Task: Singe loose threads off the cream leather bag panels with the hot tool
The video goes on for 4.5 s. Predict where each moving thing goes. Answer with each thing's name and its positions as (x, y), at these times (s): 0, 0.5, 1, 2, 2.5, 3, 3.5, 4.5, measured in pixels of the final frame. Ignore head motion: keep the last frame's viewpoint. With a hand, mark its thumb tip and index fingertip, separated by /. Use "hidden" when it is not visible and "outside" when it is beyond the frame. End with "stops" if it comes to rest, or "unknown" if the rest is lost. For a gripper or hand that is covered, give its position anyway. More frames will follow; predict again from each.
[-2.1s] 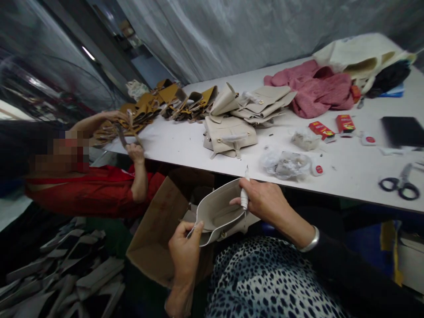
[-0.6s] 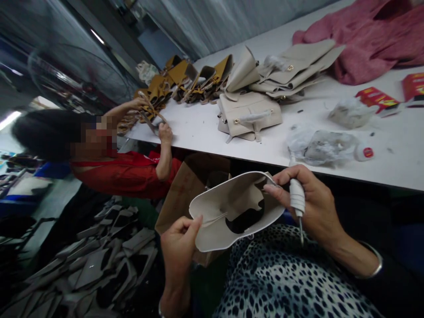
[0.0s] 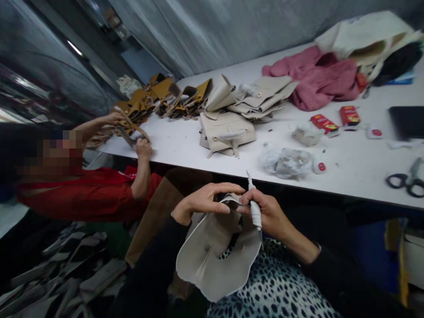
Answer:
cream leather bag body: (217, 250) (238, 216) (221, 192) (257, 215) (256, 222) (261, 224) (263, 218) (254, 210)
white-wrapped pointed tool: (255, 208) (261, 192) (319, 180) (311, 161) (321, 174) (318, 183) (320, 194) (314, 158)
left hand: (231, 211)/(242, 194) (254, 189)/(257, 190) (231, 162)/(229, 167) (273, 194)/(273, 195) (276, 197)/(276, 197) (280, 199)/(280, 199) (280, 199)/(279, 200) (269, 185)/(267, 188)
right hand: (239, 208)/(246, 208) (255, 186)/(256, 189) (298, 170)/(289, 159) (294, 156)/(296, 161) (301, 171)/(294, 178) (294, 180)/(290, 189) (295, 186)/(289, 193) (297, 155)/(295, 159)

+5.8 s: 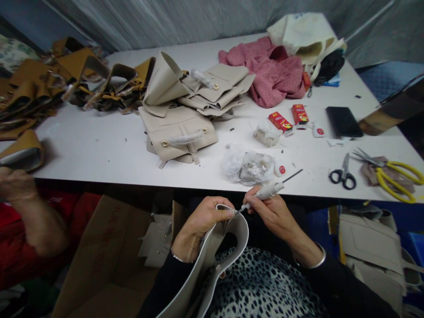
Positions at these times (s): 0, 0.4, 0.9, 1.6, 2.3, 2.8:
cream leather bag body: (212, 263) (211, 264) (214, 268) (206, 295) (219, 281) (202, 305)
white-wrapped pointed tool: (267, 192) (269, 194) (288, 243) (280, 241) (281, 242) (262, 239)
left hand: (238, 216)/(233, 214) (237, 212)/(234, 211) (240, 214)/(235, 213) (245, 228)/(242, 223) (243, 224)/(243, 219) (246, 237)/(241, 226)
right hand: (248, 196)/(245, 206) (248, 196)/(245, 205) (256, 231)/(251, 230) (259, 227)/(258, 226) (261, 230)/(259, 227) (242, 235)/(243, 226)

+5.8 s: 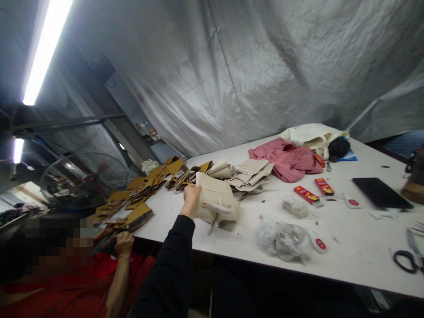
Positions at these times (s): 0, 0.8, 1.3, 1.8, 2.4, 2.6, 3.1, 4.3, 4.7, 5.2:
white-wrapped pointed tool: hidden hidden outside outside outside outside (280, 307) (331, 244) (335, 253) (318, 255)
cream leather bag body: (216, 199) outside outside outside outside outside outside (269, 276) (269, 273) (268, 273)
small white glue bottle with red label: (318, 243) (318, 243) (318, 243) (318, 243) (318, 243) (318, 243) (318, 243) (319, 239) (319, 242) (306, 245)
left hand: (201, 184)/(199, 186) (176, 284)/(176, 299) (252, 312)/outside (251, 305)/outside (224, 315)/(243, 302) outside/(259, 313) (263, 294)/(264, 294) (269, 265)/(267, 280) (271, 261)/(268, 276) (270, 261)/(268, 275)

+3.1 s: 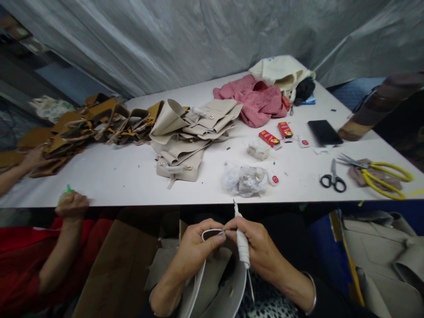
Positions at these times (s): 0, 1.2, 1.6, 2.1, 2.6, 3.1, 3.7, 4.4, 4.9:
white-wrapped pointed tool: (242, 245) (282, 180) (288, 188) (275, 192) (271, 192) (271, 192) (273, 192) (280, 182) (279, 182)
cream leather bag body: (215, 278) (231, 226) (232, 225) (231, 225) (229, 225) (228, 226) (229, 227) stops
small white glue bottle with red label: (273, 178) (273, 177) (275, 180) (265, 185) (261, 185) (261, 185) (263, 186) (271, 176) (273, 175)
left hand: (226, 237)/(226, 234) (231, 208)/(229, 219) (233, 205)/(230, 216) stops
right hand: (227, 234)/(224, 238) (272, 176)/(275, 172) (272, 183)/(273, 178) (263, 188)/(262, 183) (263, 187)/(259, 183) (263, 186)/(260, 182) (263, 188)/(261, 183) (272, 179)/(270, 174) (272, 179)/(270, 170)

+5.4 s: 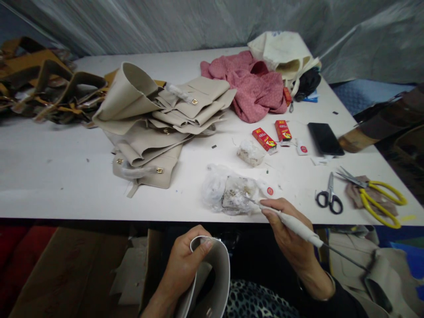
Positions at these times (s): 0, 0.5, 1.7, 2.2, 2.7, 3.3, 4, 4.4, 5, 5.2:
white-wrapped pointed tool: (296, 226) (282, 221) (262, 235) (255, 233) (294, 235) (268, 212) (260, 220) (251, 223) (254, 268) (251, 302)
cream leather bag body: (209, 278) (208, 282) outside outside (207, 301) (196, 302) (196, 316) (199, 316) outside outside
left hand: (213, 239)/(210, 249) (214, 241)/(211, 250) (221, 252)/(222, 253) (227, 260)/(226, 266) (218, 250)/(217, 256) (204, 235)/(202, 239) (209, 242)/(203, 241) (209, 243)/(205, 242) (210, 244)/(205, 244) (209, 247)/(204, 245)
right hand: (266, 210)/(261, 206) (254, 209)/(250, 210) (236, 236)/(233, 242) (231, 240)/(233, 251) (260, 222)/(253, 223) (245, 208)/(244, 208) (237, 220)/(232, 228) (228, 228)/(224, 236) (220, 262)/(215, 260) (223, 274)/(211, 273)

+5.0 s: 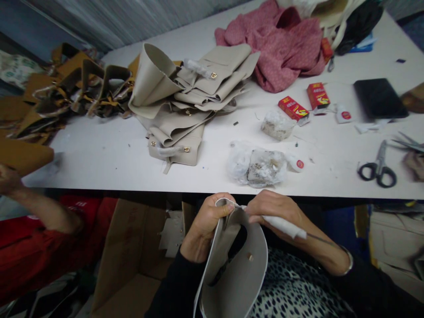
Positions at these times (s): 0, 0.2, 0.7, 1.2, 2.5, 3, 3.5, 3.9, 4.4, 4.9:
white-wrapped pointed tool: (283, 226) (280, 253) (322, 263) (327, 287) (233, 238) (248, 242) (237, 272) outside (217, 296) (214, 265)
cream leather bag body: (233, 261) (234, 264) (232, 282) (211, 301) (194, 251) (197, 256) (175, 271) outside outside outside
left hand: (239, 207)/(233, 208) (238, 209)/(232, 209) (239, 219)/(231, 219) (193, 221)/(188, 218) (153, 265)/(152, 268) (157, 276)/(156, 283) (131, 293)/(132, 301) outside (180, 288)/(200, 257) (206, 251)/(202, 243)
right hand: (250, 220)/(244, 219) (252, 230)/(241, 230) (278, 233)/(267, 228) (289, 244)/(276, 232) (230, 240)/(230, 240) (231, 247)/(240, 238) (223, 264)/(226, 268) (205, 316)/outside (214, 275)/(192, 295) (205, 250)/(200, 260)

